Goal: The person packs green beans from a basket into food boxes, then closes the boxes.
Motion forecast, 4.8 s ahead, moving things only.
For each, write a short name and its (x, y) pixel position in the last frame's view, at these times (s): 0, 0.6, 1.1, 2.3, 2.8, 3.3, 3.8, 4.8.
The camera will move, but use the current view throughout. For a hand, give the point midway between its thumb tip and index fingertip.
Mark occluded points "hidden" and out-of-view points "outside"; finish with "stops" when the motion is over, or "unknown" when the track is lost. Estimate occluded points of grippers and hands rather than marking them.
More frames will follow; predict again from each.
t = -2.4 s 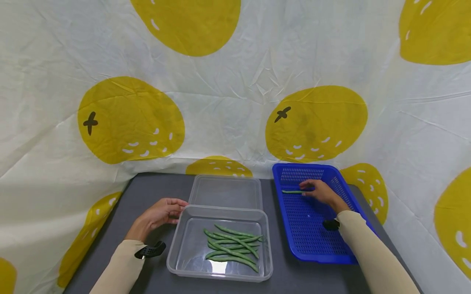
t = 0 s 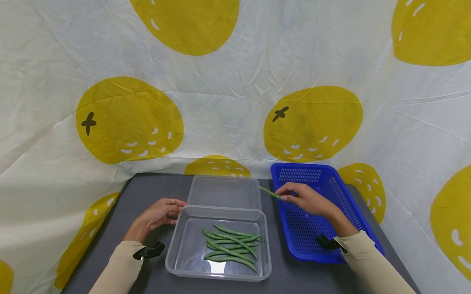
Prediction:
green bean: (273, 194) (255, 207) (241, 225) (241, 257) stops
translucent plastic lid: (224, 194) (224, 194) (224, 194) (224, 194) (224, 194) (224, 194) (223, 192) (220, 181)
left hand: (188, 209) (188, 209) (188, 209) (188, 206) (190, 187) (190, 184) (186, 183) (180, 178)
right hand: (285, 198) (268, 212) (253, 229) (257, 196) (262, 187) (262, 189) (262, 186) (267, 180)

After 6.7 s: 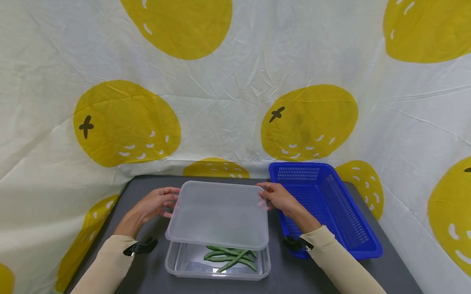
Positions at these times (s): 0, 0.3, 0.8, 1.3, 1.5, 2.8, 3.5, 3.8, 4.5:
translucent plastic lid: (219, 214) (218, 225) (218, 238) stops
left hand: (184, 195) (183, 200) (184, 210) (187, 211) (186, 210) (200, 213) (209, 230) (219, 238) (220, 239)
right hand: (263, 189) (261, 199) (259, 208) (262, 212) (264, 213) (248, 225) (238, 240) (232, 242) (226, 246)

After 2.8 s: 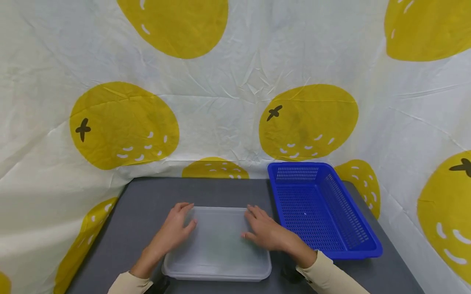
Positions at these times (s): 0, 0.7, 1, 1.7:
left hand: (199, 214) (209, 232) (219, 239) (220, 241)
right hand: (248, 226) (237, 241) (232, 243) (226, 248)

